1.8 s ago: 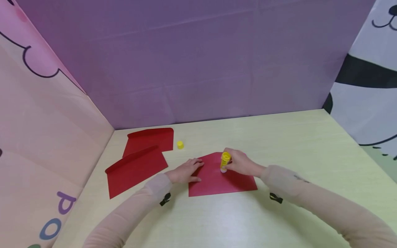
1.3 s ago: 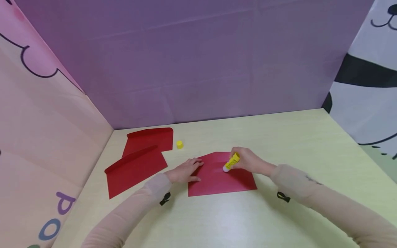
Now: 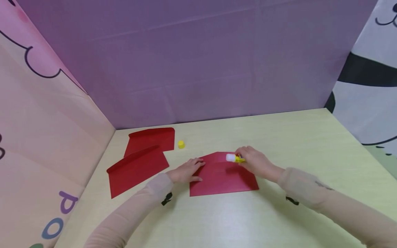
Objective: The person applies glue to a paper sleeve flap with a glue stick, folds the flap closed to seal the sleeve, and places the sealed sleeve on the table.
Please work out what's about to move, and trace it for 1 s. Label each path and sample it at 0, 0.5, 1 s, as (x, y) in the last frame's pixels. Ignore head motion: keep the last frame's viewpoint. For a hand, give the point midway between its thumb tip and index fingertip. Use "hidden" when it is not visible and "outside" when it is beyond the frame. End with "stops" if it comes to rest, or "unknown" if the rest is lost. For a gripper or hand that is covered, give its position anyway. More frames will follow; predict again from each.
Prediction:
yellow glue stick: (236, 159) (252, 147) (271, 140)
right hand: (238, 161) (252, 149) (271, 139)

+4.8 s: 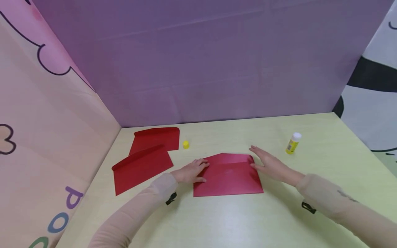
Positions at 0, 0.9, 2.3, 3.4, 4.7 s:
right hand: (251, 157) (242, 166) (241, 171) (240, 173) (219, 184)

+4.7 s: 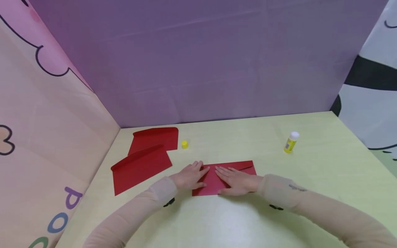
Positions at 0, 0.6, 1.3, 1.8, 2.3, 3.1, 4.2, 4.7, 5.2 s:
left hand: (208, 178) (209, 178) (209, 178) (209, 178) (209, 178) (209, 178) (208, 178) (208, 180) (206, 193)
right hand: (217, 183) (230, 181) (236, 178) unknown

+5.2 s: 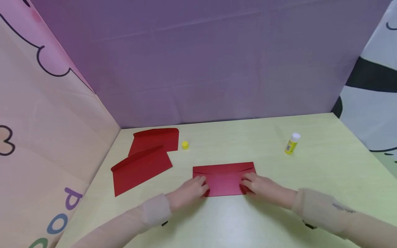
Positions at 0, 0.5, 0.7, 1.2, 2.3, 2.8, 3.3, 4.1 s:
red paper envelope: (225, 180) (226, 178) (227, 174) (228, 162) (228, 143) (228, 140) stops
left hand: (206, 194) (205, 194) (206, 191) (209, 176) (212, 155) (212, 150) (212, 147) (208, 145)
right hand: (245, 188) (248, 189) (248, 186) (248, 173) (246, 151) (245, 147) (245, 145) (245, 150)

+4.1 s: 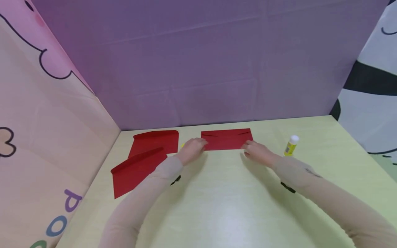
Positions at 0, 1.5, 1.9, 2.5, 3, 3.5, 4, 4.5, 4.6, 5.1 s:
red paper envelope: (138, 171) (138, 171) (138, 171) (141, 171) (142, 172) (148, 169) (163, 161) (191, 164) (196, 166) (216, 173)
left hand: (207, 147) (144, 156) (130, 158) (127, 163) (126, 163) (128, 159) (144, 152) (172, 150) (178, 150) (199, 156)
right hand: (244, 152) (264, 180) stops

